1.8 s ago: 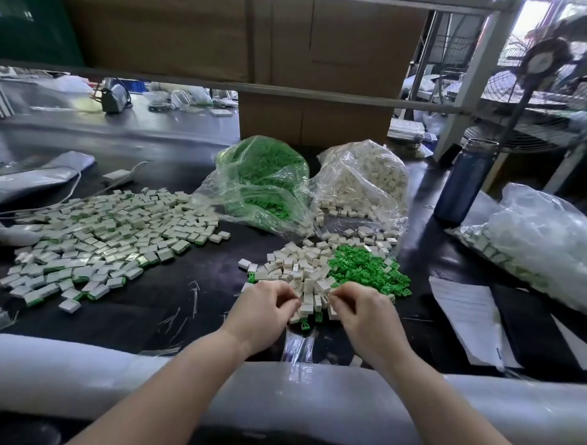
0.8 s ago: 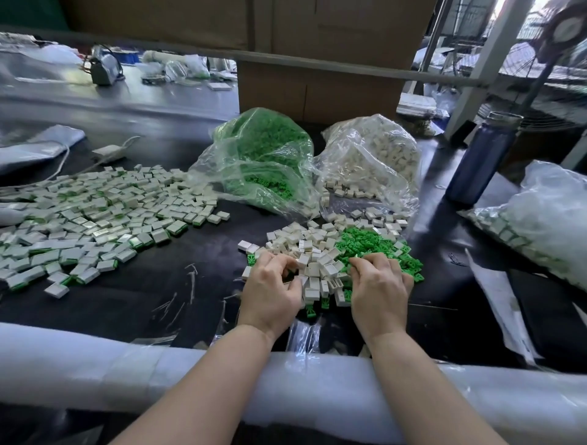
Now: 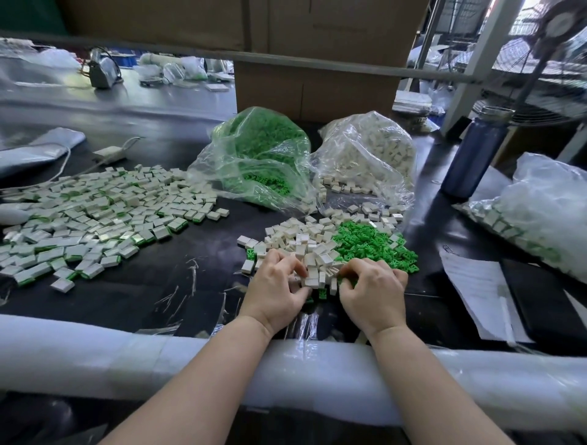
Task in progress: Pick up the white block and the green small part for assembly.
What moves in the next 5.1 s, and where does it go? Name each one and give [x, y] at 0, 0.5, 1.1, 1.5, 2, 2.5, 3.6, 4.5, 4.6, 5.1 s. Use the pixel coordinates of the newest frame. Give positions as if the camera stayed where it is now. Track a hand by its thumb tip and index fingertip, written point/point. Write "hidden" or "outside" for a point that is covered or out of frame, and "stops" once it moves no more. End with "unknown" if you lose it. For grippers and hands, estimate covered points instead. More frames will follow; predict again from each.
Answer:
white plastic block: [294, 278] [294, 274] [295, 275] [302, 284] [296, 278] hidden [300, 258] [295, 259] [296, 260] [302, 260]
left hand: [311, 284]/[308, 275] [305, 271]/[303, 263] [297, 273]/[303, 265] [307, 288]/[318, 287] [308, 276]/[312, 272] [302, 270]/[309, 265] [304, 259]/[306, 248] [298, 257]/[304, 248] [301, 259]/[305, 250] [303, 257]/[301, 253]
right hand: [344, 274]/[338, 273] [341, 267]/[338, 265] [340, 269]/[336, 266] [364, 271]/[354, 263] [357, 260]/[354, 249] [353, 255]/[345, 241] [336, 248]/[328, 243] [324, 265]/[316, 262] [325, 261]/[317, 257] [321, 258]/[319, 250]

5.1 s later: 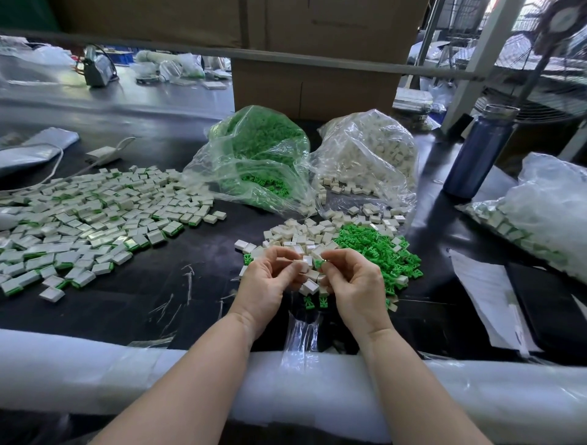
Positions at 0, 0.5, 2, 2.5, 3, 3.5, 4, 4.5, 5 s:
white plastic block: [302, 266] [305, 268] [308, 272] [308, 274] [310, 280] [311, 281] [312, 285] [309, 281] [307, 278]
small green clip: [318, 263] [316, 265] [316, 269] [314, 271] [313, 278] hidden hidden hidden hidden
left hand: [303, 263]/[301, 259] [304, 265]/[303, 261] [308, 272]/[312, 266] [305, 272]/[312, 267] [308, 277]/[317, 276] [310, 280]/[318, 279] [311, 282]/[319, 280] [313, 284]/[320, 282] [317, 284]/[320, 270]
right hand: [322, 264]/[320, 257] [317, 265]/[318, 258] [319, 267]/[316, 263] [315, 269]/[312, 267] [313, 279]/[314, 277] [312, 283]/[314, 278] [311, 286]/[313, 279] [312, 287]/[313, 282] [312, 272]/[315, 271]

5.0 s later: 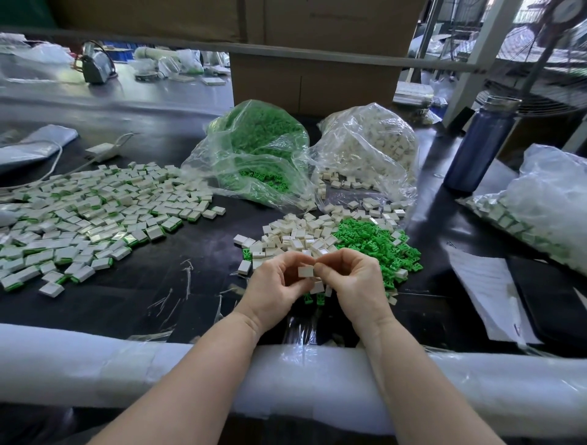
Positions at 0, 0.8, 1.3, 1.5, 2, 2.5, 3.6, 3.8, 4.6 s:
small green clip: hidden [315, 271] [312, 267] [310, 265] [308, 262] stops
left hand: [316, 278]/[319, 264] [310, 270]/[314, 268] [313, 266]/[320, 260] [311, 268]/[319, 259] [307, 265]/[314, 258] [312, 266]/[317, 260] [317, 270]/[320, 260] [310, 266]/[316, 257] [309, 265]/[313, 257]
right hand: [311, 266]/[314, 264] [315, 269]/[314, 274] [313, 264]/[314, 267] [311, 266]/[310, 266] [312, 255]/[306, 255] [315, 253]/[307, 254] [307, 261]/[299, 265] [318, 252]/[305, 263] [326, 251]/[316, 263]

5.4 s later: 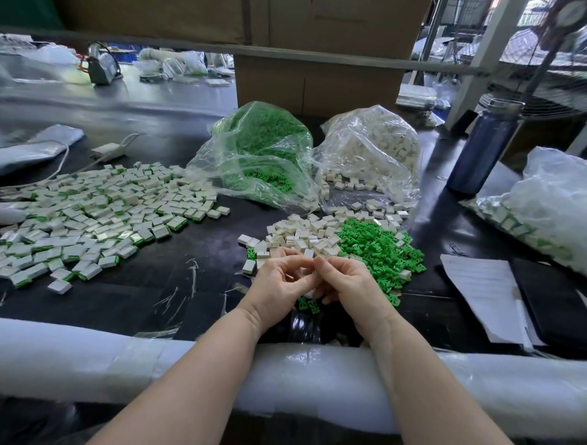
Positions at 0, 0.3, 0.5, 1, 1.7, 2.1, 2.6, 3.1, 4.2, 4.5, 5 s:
left hand: [323, 273]/[326, 266] [321, 276]/[326, 268] [320, 277]/[326, 270] [320, 280]/[328, 274] [324, 281]/[330, 273] [325, 280]/[330, 275] [324, 281]/[329, 275] [323, 280]/[329, 274] [326, 282]/[330, 277] [326, 282]/[331, 277] [317, 269]/[320, 261]
right hand: [312, 258]/[303, 274] [310, 264]/[300, 272] [309, 265]/[302, 274] [311, 265]/[304, 273] [311, 266]/[303, 273] [311, 268]/[305, 275] [311, 266]/[305, 276] [311, 267]/[304, 273] [312, 268]/[305, 275] [313, 267]/[306, 274] [319, 261]/[317, 258]

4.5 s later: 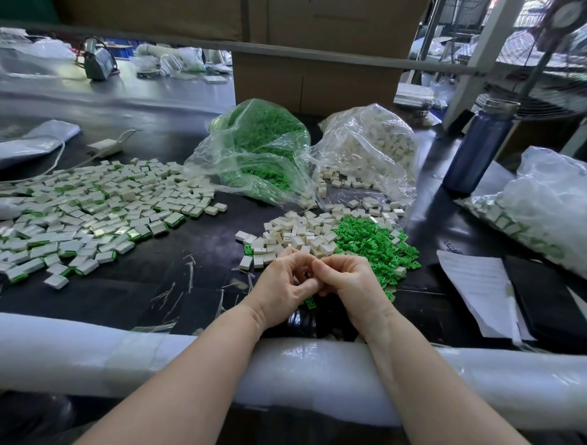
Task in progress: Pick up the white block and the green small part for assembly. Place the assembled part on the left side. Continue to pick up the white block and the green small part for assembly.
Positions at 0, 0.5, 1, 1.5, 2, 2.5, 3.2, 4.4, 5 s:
white plastic block: hidden [306, 263] [308, 270] [290, 254] hidden hidden hidden [227, 256] [227, 256]
small green clip: hidden [307, 260] [310, 266] [293, 250] hidden hidden hidden [234, 256] [234, 256]
white plastic block: [246, 262] [246, 262] [246, 262] [246, 262] [246, 262] hidden hidden [294, 256] [303, 262]
small green clip: [299, 299] [299, 299] [299, 299] [299, 299] [299, 299] [306, 285] [316, 266] [314, 259] [311, 261]
left hand: [322, 278]/[327, 272] [313, 265]/[316, 257] [316, 271]/[314, 265] [297, 253]/[294, 245] [225, 258]/[225, 242] [254, 253]/[244, 255] [269, 249]/[263, 248] [299, 257]/[301, 247] [304, 261]/[305, 255]
right hand: [310, 264]/[303, 270] [315, 257]/[313, 254] [311, 263]/[313, 266] [317, 257]/[317, 257] [305, 274]/[304, 274] [284, 293]/[287, 281] [316, 254]/[315, 262] [316, 260]/[314, 255] [312, 262]/[311, 258]

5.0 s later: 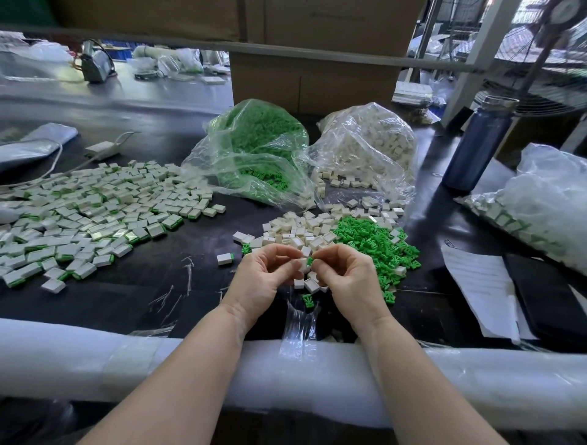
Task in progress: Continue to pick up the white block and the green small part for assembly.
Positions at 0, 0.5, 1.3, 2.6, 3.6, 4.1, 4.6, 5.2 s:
white plastic block: [302, 263] [302, 264] [305, 275] [305, 267] [304, 265] [302, 268] [302, 266] hidden
left hand: [303, 262]/[303, 256] [301, 262]/[304, 257] [304, 271]/[310, 270] [307, 267]/[312, 266] [305, 265]/[307, 261] [307, 268]/[312, 263] [309, 268]/[309, 260] [314, 274]/[315, 263]
right hand: [311, 263]/[310, 259] [309, 263]/[309, 261] [307, 278]/[315, 271] [310, 260]/[311, 267] [315, 255]/[311, 269] [309, 262]/[303, 265] [324, 256]/[319, 264] [305, 256]/[294, 272]

